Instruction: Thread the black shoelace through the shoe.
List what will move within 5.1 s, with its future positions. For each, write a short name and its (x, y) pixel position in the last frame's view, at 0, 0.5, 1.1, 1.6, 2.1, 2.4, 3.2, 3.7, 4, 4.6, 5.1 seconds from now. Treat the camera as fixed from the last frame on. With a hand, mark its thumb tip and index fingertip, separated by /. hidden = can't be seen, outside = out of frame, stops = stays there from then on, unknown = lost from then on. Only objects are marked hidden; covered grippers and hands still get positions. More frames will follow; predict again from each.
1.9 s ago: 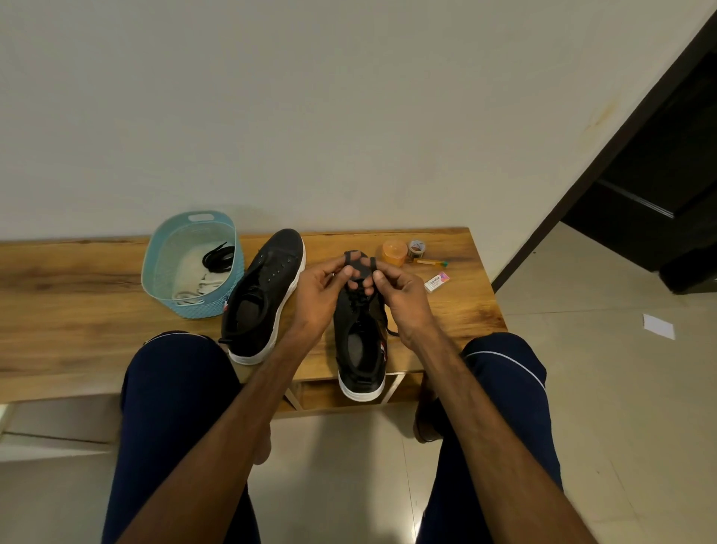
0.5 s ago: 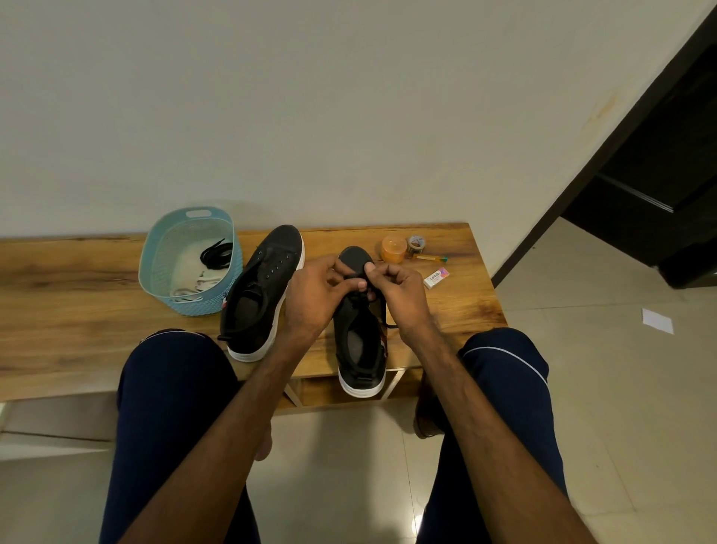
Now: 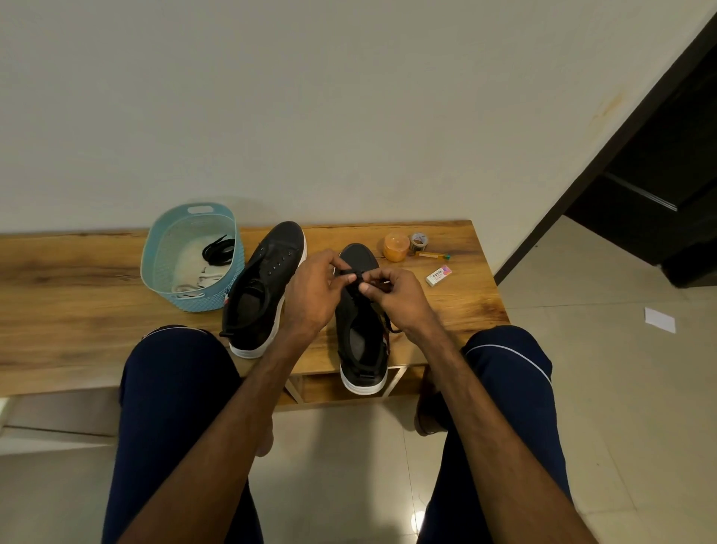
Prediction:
black sneaker with white sole: (362, 323) (362, 323) (362, 323) (362, 323) (362, 323) (369, 315) (366, 317) (362, 312) (360, 310) (369, 304) (368, 298)
black shoelace: (360, 280) (355, 279) (354, 285) (355, 288) (360, 288) (366, 289) (362, 301) (363, 292) (366, 276) stops
left hand: (353, 274)/(349, 268) (347, 275)/(343, 274) (343, 270)/(340, 271) (295, 275)/(295, 278) (311, 285)/(302, 273) (357, 299)/(359, 276) (356, 306)/(353, 303) (361, 319)/(358, 315) (362, 327)/(335, 300) (325, 290)/(318, 275) (220, 362)/(231, 317)
right hand: (361, 284)/(359, 280) (360, 283)/(364, 273) (372, 270)/(373, 266) (429, 287)/(433, 287) (428, 292)/(434, 283) (376, 303)/(376, 282) (367, 308)/(370, 302) (377, 329)/(377, 299) (369, 336)/(394, 310) (373, 309)/(393, 281) (269, 359)/(244, 318)

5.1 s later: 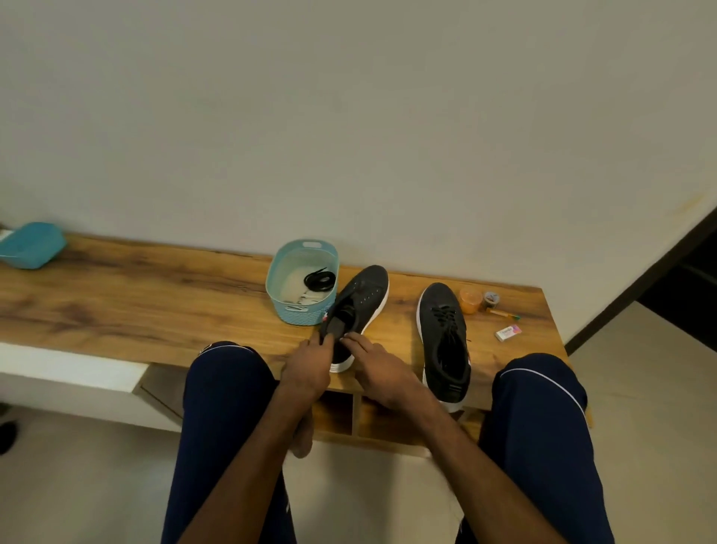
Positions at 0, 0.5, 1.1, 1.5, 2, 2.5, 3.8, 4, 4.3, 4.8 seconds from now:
black sneaker with white sole: (354, 314) (366, 328) (368, 335) stops
black shoelace: (319, 280) (319, 280) (319, 280) (319, 280) (311, 283) (382, 267) (362, 306) (365, 306) (374, 303) (398, 300)
light blue plastic basket: (303, 282) (303, 282) (303, 282) (300, 278) (301, 275) (304, 279) (271, 279) (275, 278) stops
left hand: (319, 366)/(332, 331) (360, 366)/(365, 357) (327, 324)/(326, 306) (301, 313)/(307, 293) (302, 313)/(303, 295) (327, 330)/(319, 305) (298, 324)/(268, 315) (308, 327)/(279, 306) (355, 304)/(346, 295) (372, 298)/(377, 303)
right hand: (358, 372)/(344, 333) (378, 386)/(366, 355) (366, 333)/(365, 321) (318, 268)/(313, 258) (313, 276)/(317, 273) (384, 269)/(387, 261) (364, 310)/(364, 304) (365, 307)/(366, 302) (381, 302)/(373, 304) (422, 301)/(417, 298)

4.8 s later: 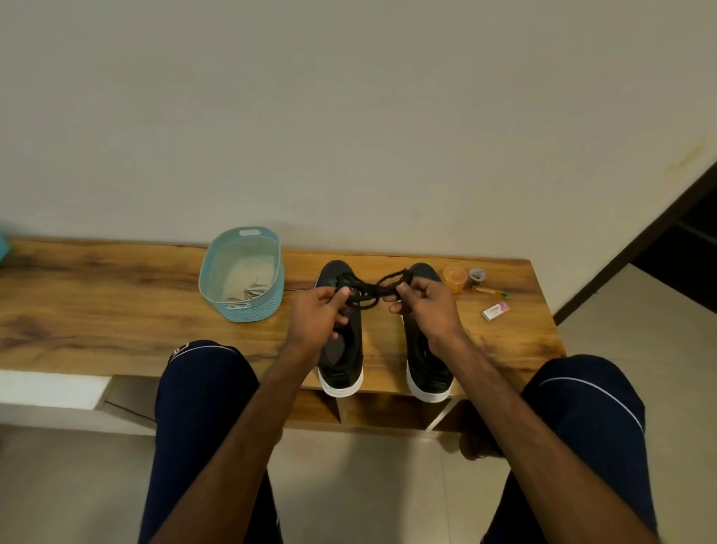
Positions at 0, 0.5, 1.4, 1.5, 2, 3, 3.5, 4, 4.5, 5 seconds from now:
black shoelace: (372, 290) (379, 288) (389, 274) (389, 284) (380, 315) (378, 335) (333, 278) (367, 285) (382, 239) (385, 311)
left hand: (344, 291)/(350, 296) (344, 279)/(355, 275) (346, 297)/(339, 293) (354, 299)/(344, 282) (359, 277)/(364, 284) (357, 261)/(361, 273) (270, 200)/(286, 192) (344, 253)/(343, 269) (339, 207)/(348, 223) (355, 267)/(350, 276)
right hand: (399, 289)/(394, 286) (401, 295)/(397, 280) (415, 267)/(405, 268) (412, 264)/(404, 261) (396, 270)/(385, 284) (359, 284)/(356, 295) (375, 277)/(368, 297) (376, 275)/(377, 299) (399, 265)/(391, 289) (400, 295)/(394, 315)

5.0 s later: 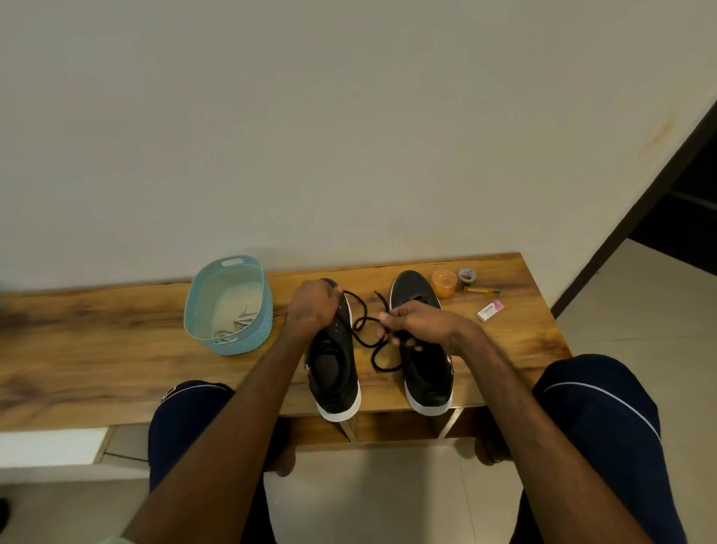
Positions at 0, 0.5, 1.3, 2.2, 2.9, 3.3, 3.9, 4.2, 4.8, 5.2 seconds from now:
black sneaker with white sole: (333, 351) (333, 351) (333, 351) (333, 351) (333, 351) (330, 350) (330, 392) stops
left hand: (337, 287)/(334, 296) (366, 342)/(345, 316) (364, 334)/(365, 332) (317, 291)/(333, 301) (390, 355)/(390, 366) (338, 321)/(317, 322) (344, 361)/(329, 359) (344, 346)/(334, 342) (346, 348)/(342, 342) (346, 345)/(343, 338)
right hand: (383, 312)/(379, 333) (382, 296)/(366, 319) (441, 265)/(429, 266) (404, 305)/(387, 317) (401, 291)/(389, 290) (396, 309)/(380, 300) (365, 333)/(363, 342) (363, 343)/(362, 350) stops

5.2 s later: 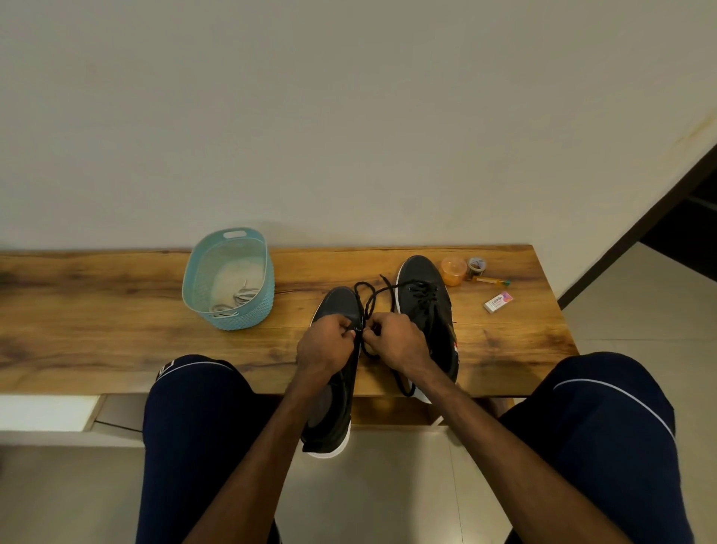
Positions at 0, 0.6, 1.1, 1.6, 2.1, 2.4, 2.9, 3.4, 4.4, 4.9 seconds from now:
left hand: (351, 328)/(348, 320) (343, 325)/(352, 324) (336, 324)/(340, 324) (330, 318)/(333, 316) (330, 334)/(317, 329) (313, 332)/(322, 331) (315, 329)/(324, 328) (316, 328)/(320, 328) (327, 326)/(322, 333) (328, 329)/(318, 324)
right hand: (365, 327)/(366, 332) (362, 325)/(363, 327) (353, 313)/(344, 308) (339, 319)/(340, 319) (336, 322)/(335, 327) (330, 325)/(329, 326) (330, 328)/(329, 327) (330, 323)/(330, 320) (329, 349)/(330, 316) (332, 345)/(333, 314)

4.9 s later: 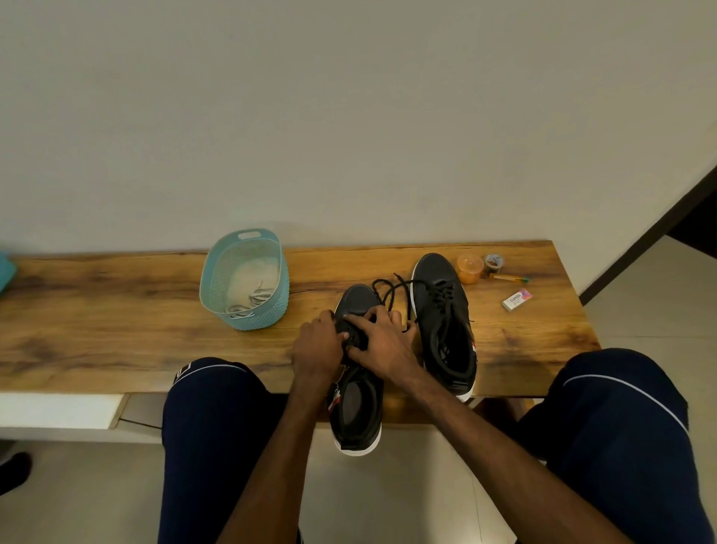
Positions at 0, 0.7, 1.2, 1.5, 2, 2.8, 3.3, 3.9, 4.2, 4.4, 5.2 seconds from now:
black sneaker with white sole: (357, 370) (357, 368) (357, 368) (357, 367) (356, 366) (353, 379) (329, 456) stops
black shoelace: (389, 294) (351, 310) (336, 308) (330, 308) (309, 292) (332, 331) (299, 272) (269, 132) (269, 78) (268, 62) (287, 44)
left hand: (343, 329)/(333, 323) (348, 321)/(334, 309) (321, 299)/(318, 294) (342, 311)/(332, 306) (310, 284)/(291, 275) (311, 300)/(309, 310) (203, 91)/(245, 130) outside outside outside unknown
right hand: (347, 345)/(348, 313) (349, 345)/(350, 311) (347, 345)/(349, 310) (348, 346)/(351, 312) (348, 345)/(351, 309) (356, 331)/(380, 316) (312, 117)/(293, 125) outside outside outside outside

